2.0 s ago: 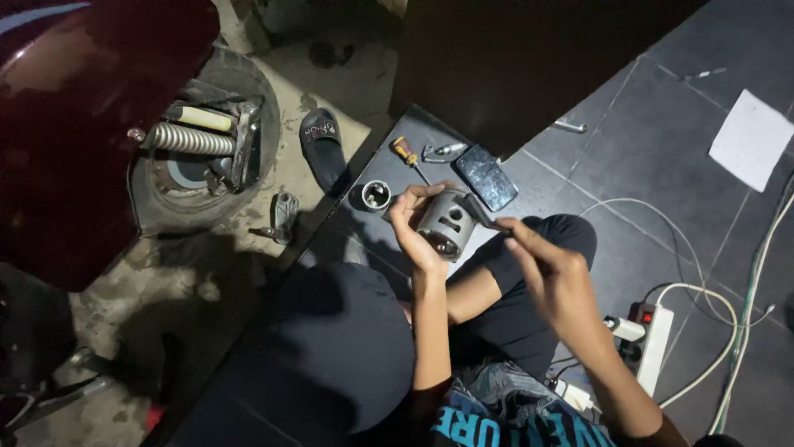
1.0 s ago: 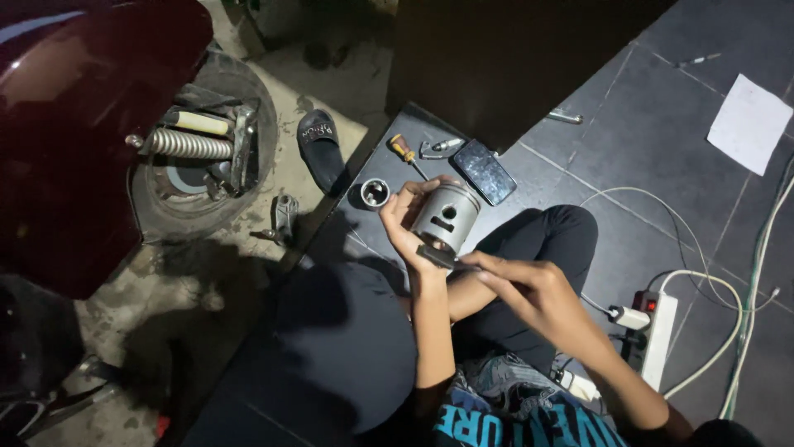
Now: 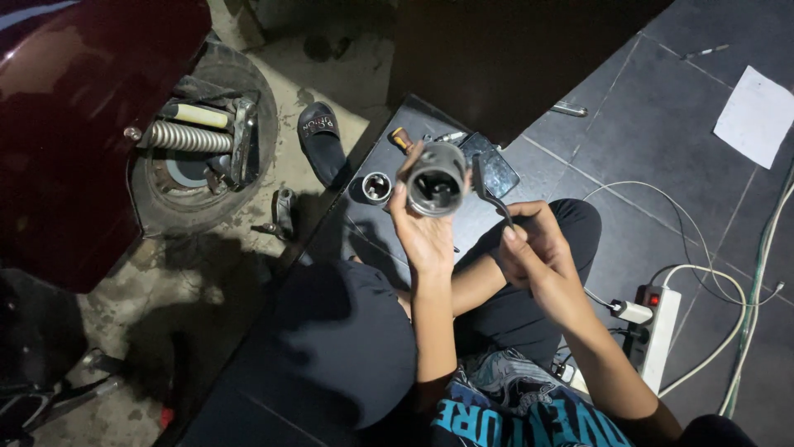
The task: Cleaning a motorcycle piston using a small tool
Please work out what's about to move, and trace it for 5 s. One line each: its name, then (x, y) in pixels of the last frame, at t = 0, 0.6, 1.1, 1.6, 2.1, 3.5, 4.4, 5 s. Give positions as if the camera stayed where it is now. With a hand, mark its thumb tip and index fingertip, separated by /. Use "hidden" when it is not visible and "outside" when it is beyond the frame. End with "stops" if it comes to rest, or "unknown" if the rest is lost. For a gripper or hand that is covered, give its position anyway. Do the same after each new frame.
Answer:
grey metal piston: (437, 179) (430, 192) (445, 200) (433, 202) (437, 223) (450, 209) (446, 212) (443, 214)
small black brush: (494, 201) (465, 229) (476, 224) (483, 205) (471, 250) (495, 223) (483, 243) (479, 248)
left hand: (400, 178)/(415, 147) (379, 173)/(401, 160) (412, 185)/(427, 162) (406, 196)/(424, 174) (404, 220)/(426, 195) (426, 208)/(443, 182) (420, 210)/(437, 186) (414, 211)/(433, 187)
right hand: (509, 230)/(502, 213) (487, 252)/(483, 235) (498, 242)/(495, 222) (508, 235)/(507, 213) (499, 276)/(494, 257) (513, 252)/(506, 230) (505, 270)/(497, 261) (500, 276)/(487, 260)

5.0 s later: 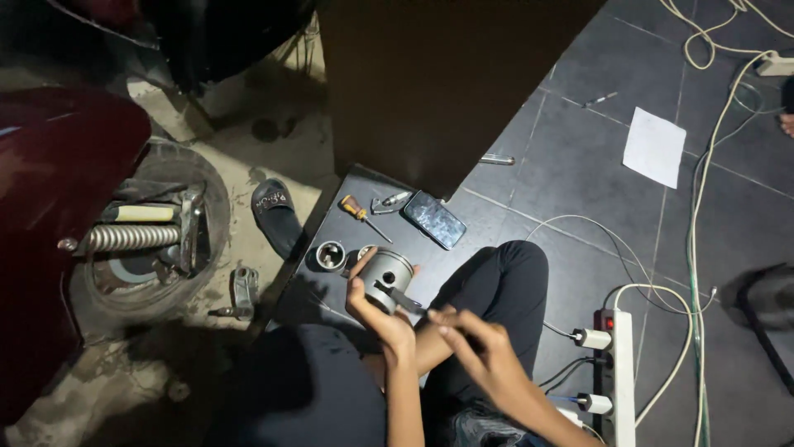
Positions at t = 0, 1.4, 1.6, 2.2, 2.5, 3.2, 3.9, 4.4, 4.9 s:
small black brush: (421, 310) (425, 307) (428, 282) (413, 316) (420, 299) (424, 296) (429, 277) (420, 305) (416, 305)
right hand: (443, 335)/(429, 321) (445, 326)/(433, 315) (448, 310)/(439, 303) (443, 332)/(430, 321) (441, 322)/(431, 311) (445, 319)/(439, 314) (453, 294)/(444, 286) (442, 327)/(435, 319) (437, 320)/(434, 317)

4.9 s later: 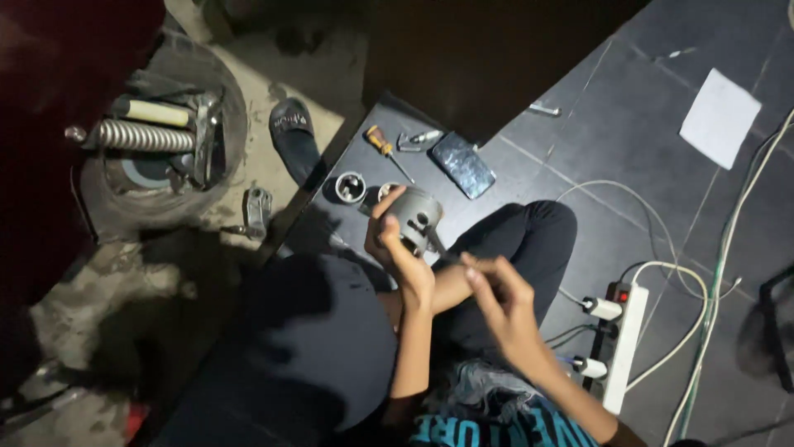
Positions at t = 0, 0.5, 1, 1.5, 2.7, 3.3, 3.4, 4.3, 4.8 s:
grey metal piston: (413, 220) (419, 224) (413, 226) (414, 211) (433, 225) (442, 230) (443, 234) (436, 232) (436, 234)
small black brush: (445, 255) (473, 184) (455, 192) (445, 199) (471, 272) (485, 257) (491, 242) (455, 274) (469, 236)
left hand: (387, 217)/(403, 194) (391, 225)/(408, 193) (385, 226)/(399, 197) (387, 214)/(379, 199) (400, 218)/(422, 194) (416, 221)/(438, 195) (438, 224)/(451, 199) (414, 211)/(441, 196) (413, 209)/(440, 195)
right hand: (466, 273)/(462, 269) (467, 190)/(475, 173) (458, 200)/(478, 179) (445, 215)/(452, 197) (486, 294)/(479, 270) (510, 284)/(497, 273) (520, 275)/(508, 263) (474, 290)/(466, 282) (488, 259)/(482, 244)

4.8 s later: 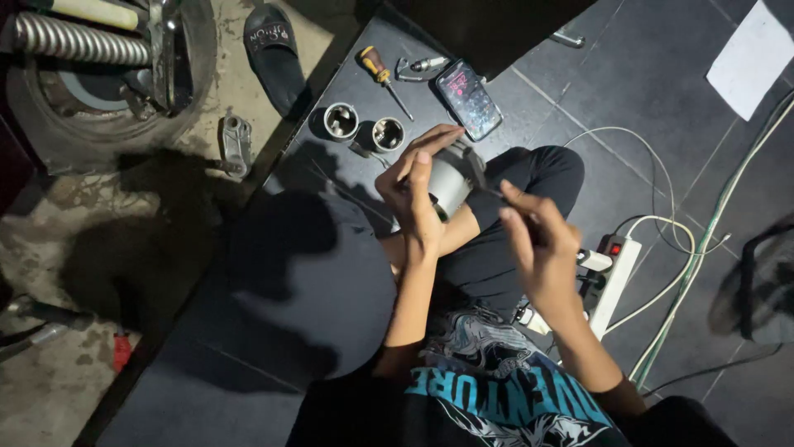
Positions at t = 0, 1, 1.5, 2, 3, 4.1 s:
small black brush: (484, 185) (477, 202) (476, 205) (498, 164) (468, 205) (463, 189)
left hand: (424, 150)/(455, 133) (425, 152)/(462, 138) (422, 155)/(458, 140) (430, 158)/(460, 139) (411, 151)/(447, 135) (413, 135)/(449, 136)
right hand: (503, 212)/(498, 195) (493, 221)/(483, 200) (496, 214)/(487, 194) (505, 173)/(527, 173) (473, 211)/(493, 215) (472, 196)/(491, 205)

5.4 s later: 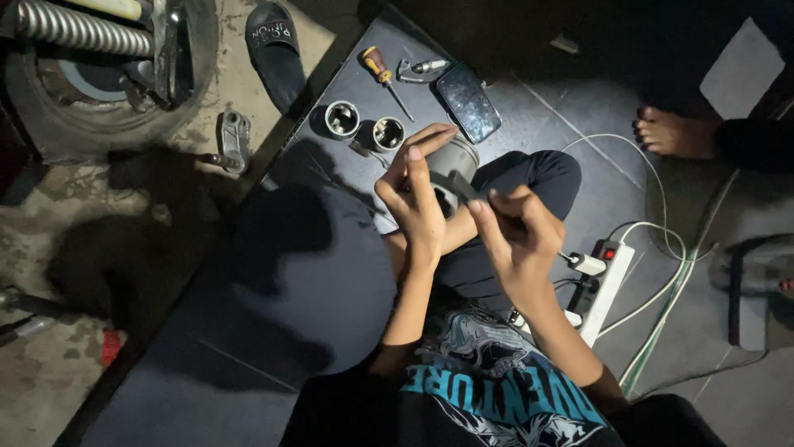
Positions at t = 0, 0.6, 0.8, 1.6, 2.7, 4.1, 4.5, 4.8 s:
small black brush: (466, 191) (470, 199) (465, 201) (470, 201) (464, 199) (491, 171) (483, 171) (484, 170)
left hand: (428, 137)/(438, 145) (428, 130)/(446, 136) (418, 138)/(456, 134) (418, 140)/(460, 138) (426, 130)/(456, 141) (429, 144)/(468, 140) stops
right hand: (473, 202)/(491, 204) (473, 210)/(491, 205) (474, 213)/(488, 212) (477, 212)/(492, 218) (474, 208)/(491, 214) (497, 179)/(511, 187) (489, 183)/(506, 189) (493, 185)/(509, 193)

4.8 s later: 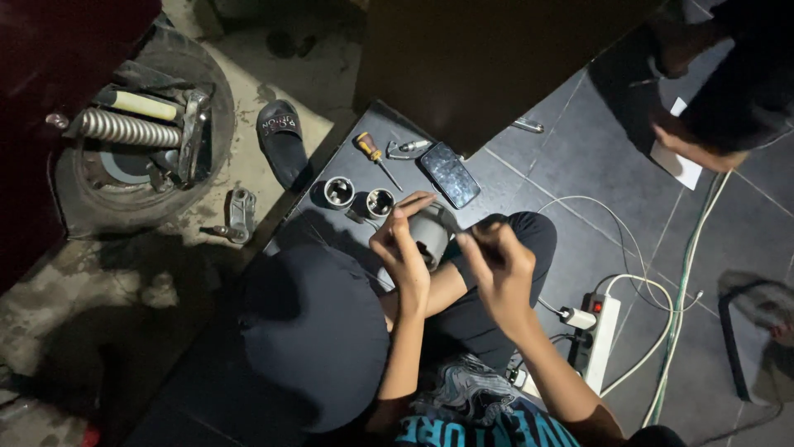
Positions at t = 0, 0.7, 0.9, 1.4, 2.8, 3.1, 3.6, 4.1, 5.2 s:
small black brush: (453, 227) (453, 223) (436, 259) (451, 228) (445, 243) (450, 240) (456, 237) (448, 249) (460, 229)
right hand: (462, 239)/(476, 245) (460, 235)/(476, 240) (438, 269)/(457, 274) (454, 238)/(471, 241) (443, 250)/(460, 253) (448, 247)/(463, 253) (456, 244)/(468, 249) (455, 259)/(464, 257) (460, 238)/(473, 242)

